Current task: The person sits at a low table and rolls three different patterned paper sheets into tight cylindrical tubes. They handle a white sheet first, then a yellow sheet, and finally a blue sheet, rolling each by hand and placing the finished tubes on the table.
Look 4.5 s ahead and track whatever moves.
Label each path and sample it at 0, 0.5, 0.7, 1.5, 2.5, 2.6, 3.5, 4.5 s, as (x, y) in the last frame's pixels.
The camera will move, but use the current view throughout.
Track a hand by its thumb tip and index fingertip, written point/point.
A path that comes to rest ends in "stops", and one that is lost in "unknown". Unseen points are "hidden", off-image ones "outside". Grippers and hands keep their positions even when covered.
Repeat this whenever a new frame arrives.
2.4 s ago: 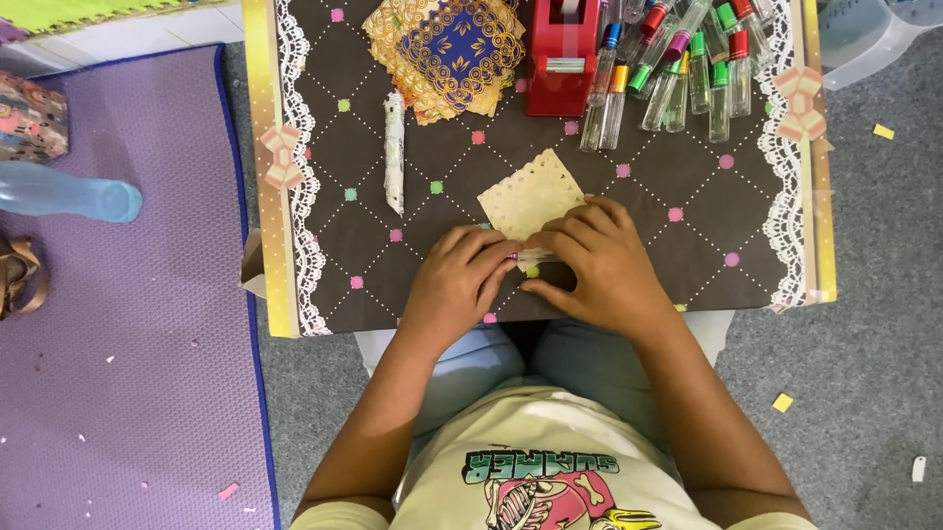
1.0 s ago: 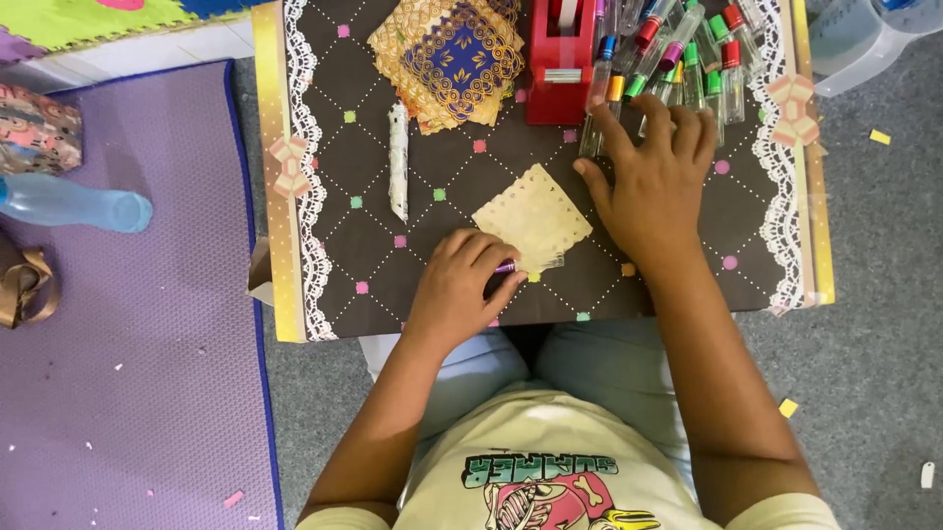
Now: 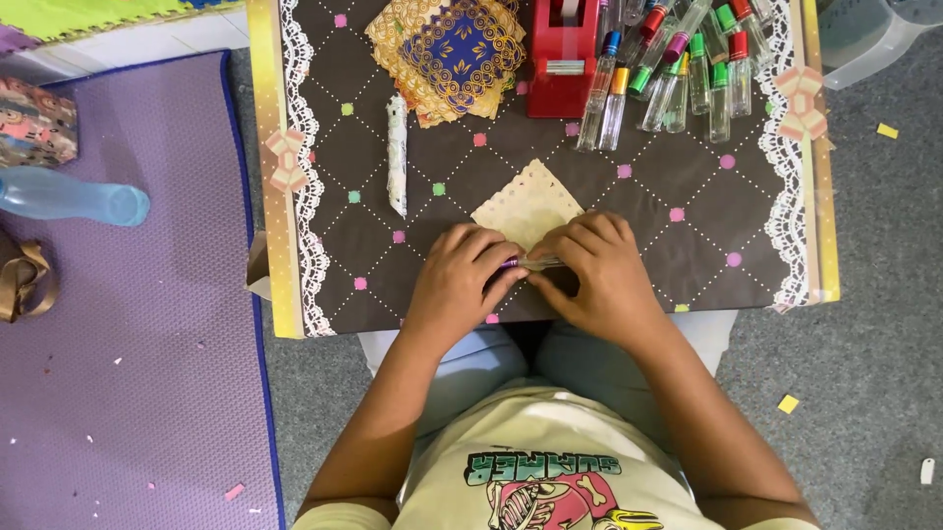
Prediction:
right hand: (534, 278)/(538, 256) (532, 268)/(538, 256) (535, 269)/(537, 257) (534, 278)/(532, 260) (533, 276)/(531, 235) (532, 275)/(532, 240) (534, 264)/(530, 246) (536, 259)/(531, 244)

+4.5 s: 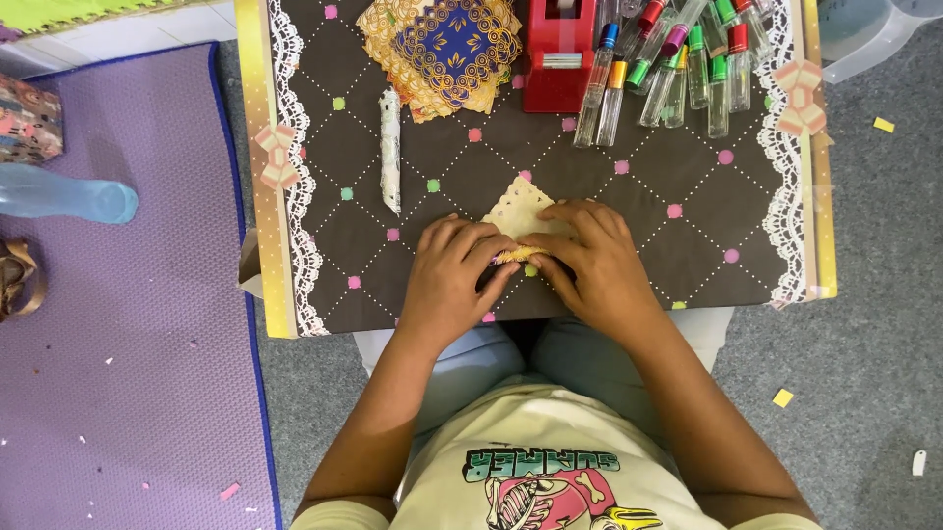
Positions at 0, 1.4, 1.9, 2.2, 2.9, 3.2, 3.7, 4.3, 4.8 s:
yellow patterned paper sheet: (520, 219) (522, 234) (524, 240) (524, 244) (524, 255) (524, 256) (519, 255) (531, 247) (518, 248)
right hand: (532, 257)/(527, 242) (535, 257)/(533, 242) (534, 257)/(531, 242) (526, 260)/(532, 210) (534, 262)/(530, 224) (532, 259)/(528, 233) (538, 256)/(530, 246) (529, 256)/(518, 257) (531, 244)/(519, 235)

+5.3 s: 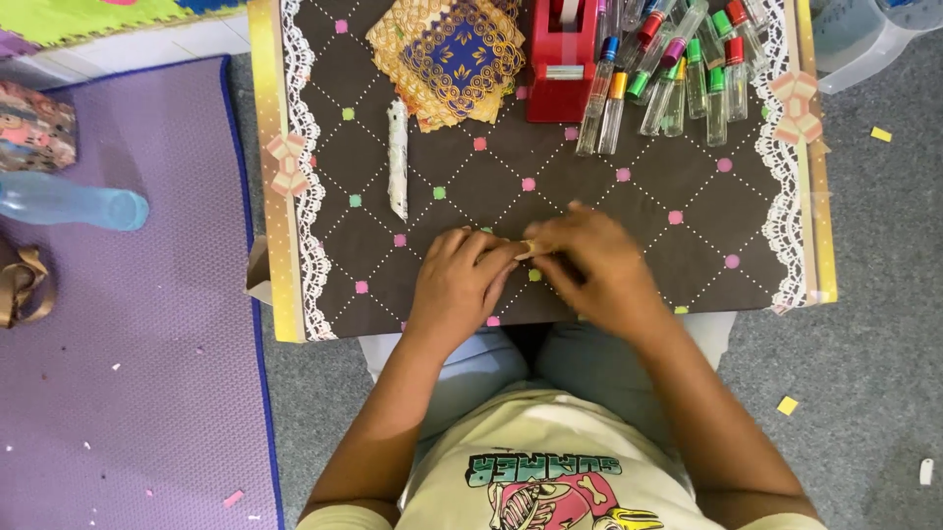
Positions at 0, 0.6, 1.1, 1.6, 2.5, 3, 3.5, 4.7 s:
yellow patterned paper sheet: (528, 250) (533, 249) (534, 249) (533, 247) (528, 250) (523, 253) (527, 252) (492, 222)
piece of clear tape: hidden hidden (564, 66) (564, 85) (531, 239) (525, 251) hidden hidden
left hand: (513, 263)/(515, 257) (509, 262)/(521, 250) (510, 262)/(520, 250) (510, 261)/(520, 249) (515, 270)/(513, 263) (513, 270)/(515, 266) (513, 266)/(516, 243) (493, 227)/(492, 203)
right hand: (540, 246)/(535, 230) (581, 18)/(568, 56) (573, 56)/(577, 86) (567, 89)/(569, 107) (545, 246)/(536, 231) (539, 263)/(538, 248) (541, 275)/(538, 241) (552, 230)/(563, 170)

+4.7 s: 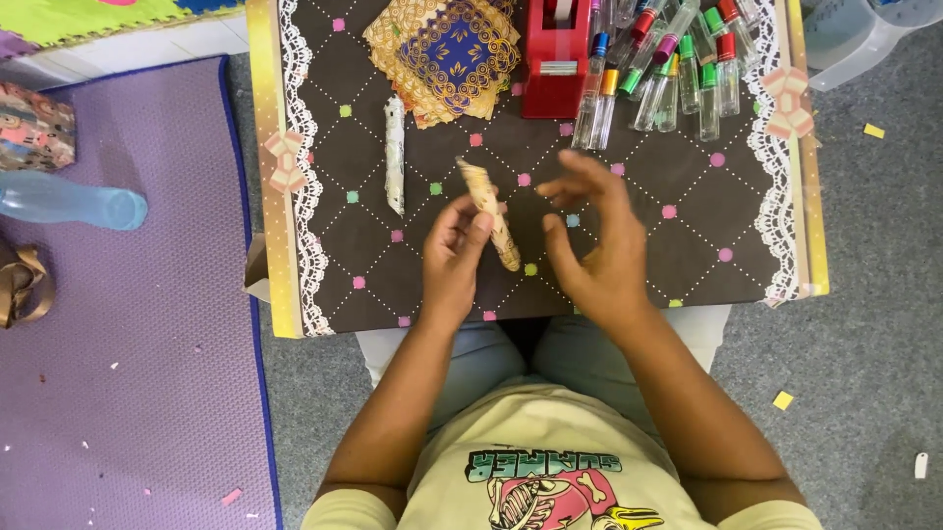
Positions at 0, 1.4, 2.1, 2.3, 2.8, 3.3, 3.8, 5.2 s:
yellow patterned paper sheet: (489, 215) (504, 218) (504, 217) (504, 216) (508, 226) (501, 224) (365, 141) (378, 150)
blue and gold patterned paper sheet: (458, 52) (458, 52) (458, 52) (458, 52) (458, 52) (458, 52) (458, 52) (487, 107)
left hand: (490, 219)/(489, 196) (506, 222)/(504, 193) (510, 225)/(507, 194) (510, 225)/(509, 196) (508, 236)/(528, 211) (499, 235)/(512, 206) (369, 155)/(317, 108) (481, 139)/(476, 136)
right hand: (547, 220)/(558, 160) (519, 221)/(537, 215) (520, 224)/(525, 214) (520, 223)/(524, 217) (513, 239)/(535, 205) (510, 241)/(523, 196) (527, 216)/(527, 182) (546, 206)/(539, 178)

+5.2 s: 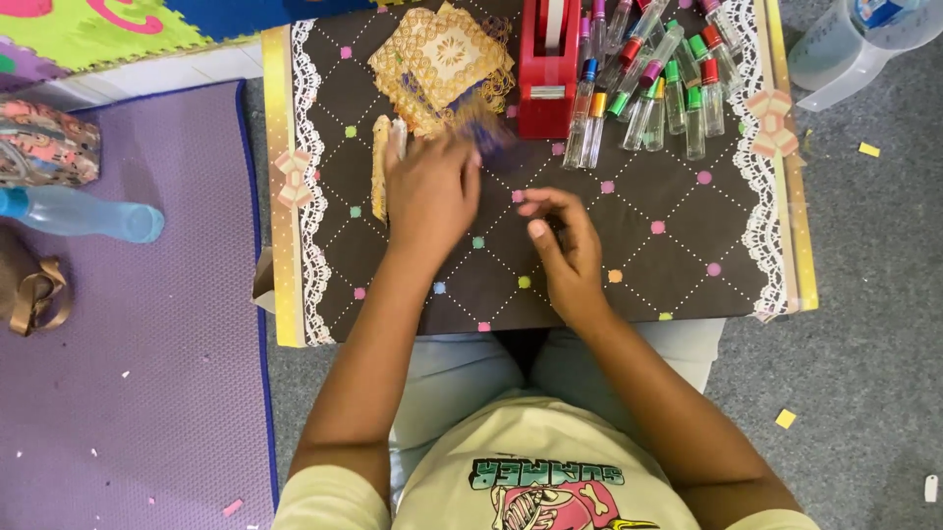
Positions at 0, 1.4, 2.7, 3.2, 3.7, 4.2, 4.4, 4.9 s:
blue and gold patterned paper sheet: (480, 130) (510, 225) (515, 213) stops
glass vial with gold cap: (594, 130) (594, 130) (517, 267) (513, 265) (511, 265) hidden hidden hidden
left hand: (476, 160)/(472, 157) (486, 251)/(494, 243) (511, 273)/(508, 258) (512, 281)/(507, 255) (511, 272)/(507, 259) (516, 271)/(515, 262) (517, 271)/(514, 252) (512, 264)/(513, 244)
right hand: (534, 222)/(529, 196) (647, 122)/(657, 97) (525, 283)/(525, 257) (518, 264)/(524, 258) (516, 265)/(522, 257) (522, 258)/(524, 257) (527, 260)/(522, 243) (530, 267)/(525, 236)

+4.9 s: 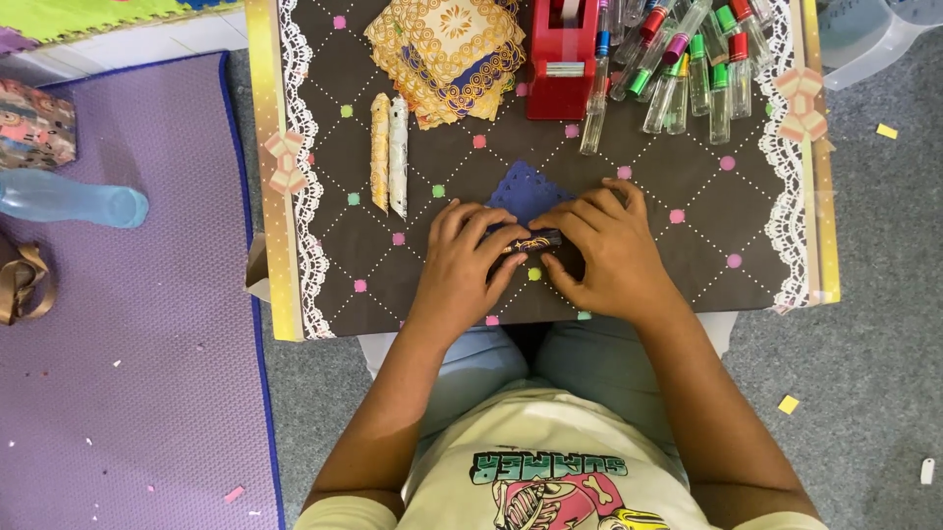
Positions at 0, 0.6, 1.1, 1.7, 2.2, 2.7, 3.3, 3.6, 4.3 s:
blue and gold patterned paper sheet: (528, 206) (527, 207) (526, 213) (526, 217) (527, 221) (528, 228) stops
left hand: (523, 254)/(525, 233) (527, 256)/(529, 237) (526, 258)/(526, 231) (520, 251)/(518, 239) (519, 257)/(518, 236) (524, 267)/(521, 250) (524, 276)/(520, 253) (524, 277)/(522, 258) (520, 265)/(518, 251)
right hand: (543, 257)/(538, 224) (539, 255)/(541, 233) (536, 249)/(541, 236) (540, 258)/(542, 230) (538, 252)/(543, 238) (530, 270)/(536, 235) (536, 273)/(543, 251) (528, 279)/(543, 255) (537, 269)/(541, 246)

